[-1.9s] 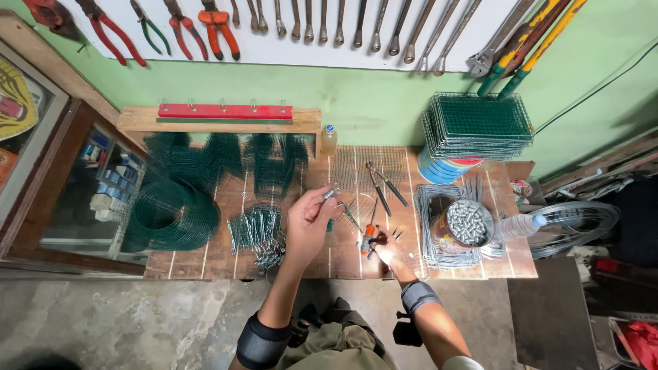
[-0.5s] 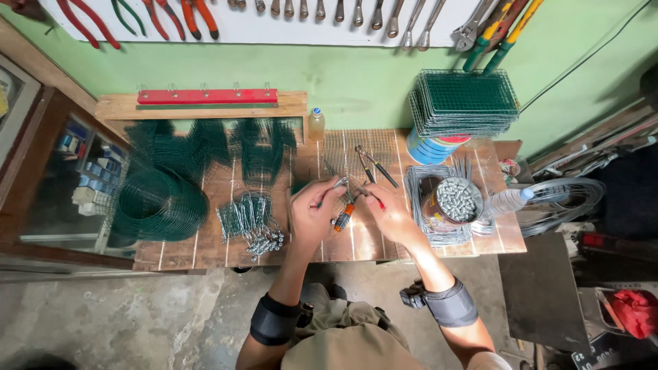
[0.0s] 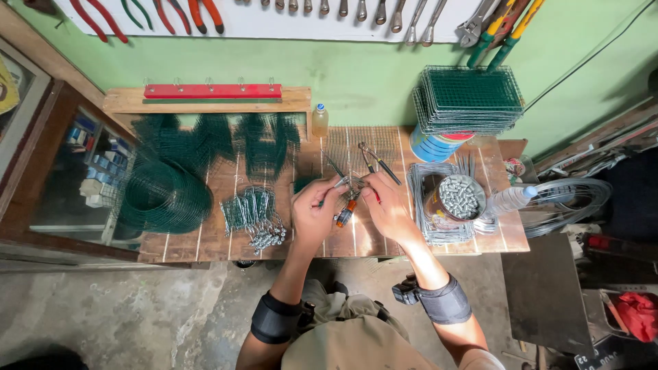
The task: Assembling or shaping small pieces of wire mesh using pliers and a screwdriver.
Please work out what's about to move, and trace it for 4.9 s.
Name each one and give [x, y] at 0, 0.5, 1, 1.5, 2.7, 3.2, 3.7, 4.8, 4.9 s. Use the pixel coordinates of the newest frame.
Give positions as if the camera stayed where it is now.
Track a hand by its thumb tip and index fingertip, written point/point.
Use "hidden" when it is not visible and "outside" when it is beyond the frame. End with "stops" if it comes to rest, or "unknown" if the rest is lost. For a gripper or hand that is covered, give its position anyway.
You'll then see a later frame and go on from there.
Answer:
red-handled pliers: [370, 191] [371, 192] [377, 192] [380, 188] [387, 186] [385, 174] [389, 203] [379, 230] [379, 230]
small black-handled metal bending tool: [338, 184] [344, 185] [352, 183] [352, 183] [362, 198] [358, 191] [334, 182] [316, 185] [315, 184]
wire frame with green mesh panel: [337, 169] [344, 169] [350, 167] [355, 170] [389, 246] [384, 233] [365, 210] [354, 193] [351, 189]
left hand: [338, 189]/[338, 180] [346, 190]/[347, 180] [354, 186]/[352, 176] [355, 190]/[354, 178] [363, 205]/[369, 194] [361, 198]/[364, 186] [343, 187]/[341, 172] [327, 184]/[322, 174] [325, 184]/[322, 174]
right hand: [365, 190]/[363, 185] [365, 190]/[365, 192] [370, 188]/[374, 194] [372, 188]/[375, 188] [377, 192]/[385, 184] [374, 176]/[379, 166] [376, 187]/[380, 185] [355, 223]/[348, 207] [356, 212]/[340, 198]

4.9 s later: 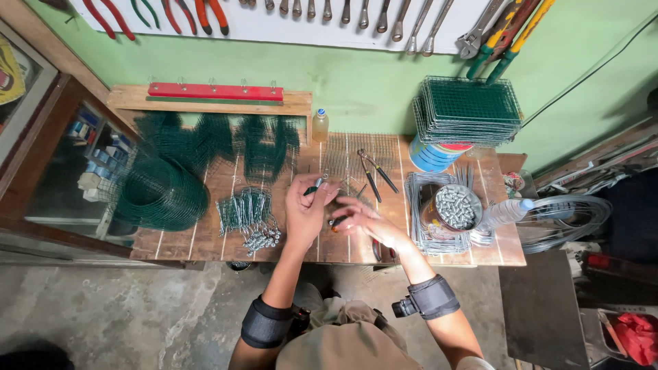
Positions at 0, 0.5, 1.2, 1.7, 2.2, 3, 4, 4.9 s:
small black-handled metal bending tool: [315, 186] [313, 215] [182, 212] hidden hidden hidden hidden hidden
wire frame with green mesh panel: [350, 193] [339, 192] [205, 193] [232, 204] [236, 200] [239, 197] hidden hidden
left hand: [325, 186]/[321, 177] [326, 216]/[320, 214] [193, 210]/[188, 198] [234, 225]/[229, 210] [251, 231]/[240, 214] [247, 225]/[237, 208] [314, 228]/[296, 193] [396, 212]/[393, 181]
right hand: [354, 217]/[339, 202] [365, 181]/[364, 169] [221, 205]/[218, 193] [242, 214]/[243, 206] [240, 214]/[242, 201] [245, 213]/[247, 192] [349, 217]/[357, 189] [430, 203]/[451, 177]

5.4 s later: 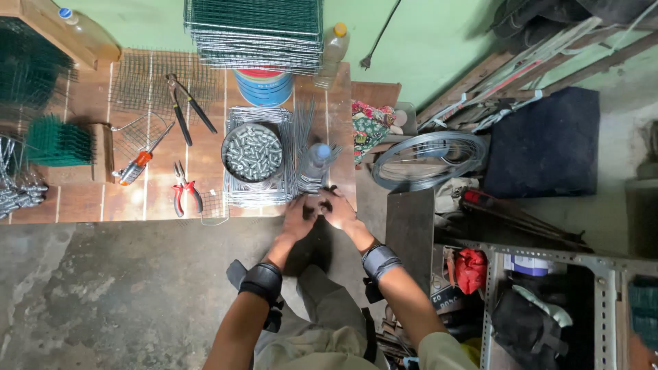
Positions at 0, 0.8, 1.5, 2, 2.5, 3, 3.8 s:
small black-handled metal bending tool: hidden hidden hidden hidden hidden [105, 194] outside
long bent silver wire: hidden [314, 198] [319, 207] [306, 210] [248, 183] [111, 160] [9, 172]
small wire mesh piece: [143, 134] [143, 134] [143, 134] [143, 134] [143, 134] [143, 134] [112, 176]
left hand: [314, 214]/[307, 194] [308, 210]/[306, 203] [313, 214]/[309, 204] [294, 211]/[290, 195] [237, 207]/[237, 188] [116, 192]/[114, 178] outside
right hand: [323, 208]/[320, 189] [318, 207]/[318, 204] [336, 220]/[332, 212] [321, 208]/[322, 196] [271, 207]/[269, 190] [185, 209]/[190, 184] [123, 202]/[124, 166]

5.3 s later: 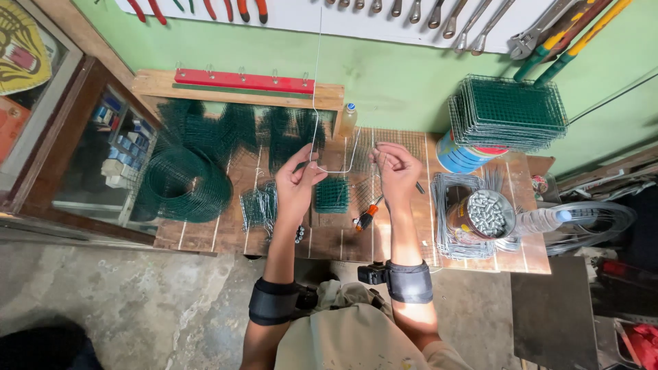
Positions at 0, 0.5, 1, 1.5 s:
small black-handled metal bending tool: [301, 165] [304, 171] [306, 169] [315, 172]
long bent silver wire: [329, 171] [330, 178] [318, 167] [343, 183]
small wire mesh piece: [368, 183] [362, 177] [359, 179] [360, 168]
left hand: [315, 164]/[312, 146] [316, 170]/[315, 151] [317, 167]/[311, 151] [326, 171]/[327, 154]
right hand: [378, 153]/[379, 146] [365, 183]/[371, 144] [379, 157]/[358, 157] [380, 161]/[382, 151]

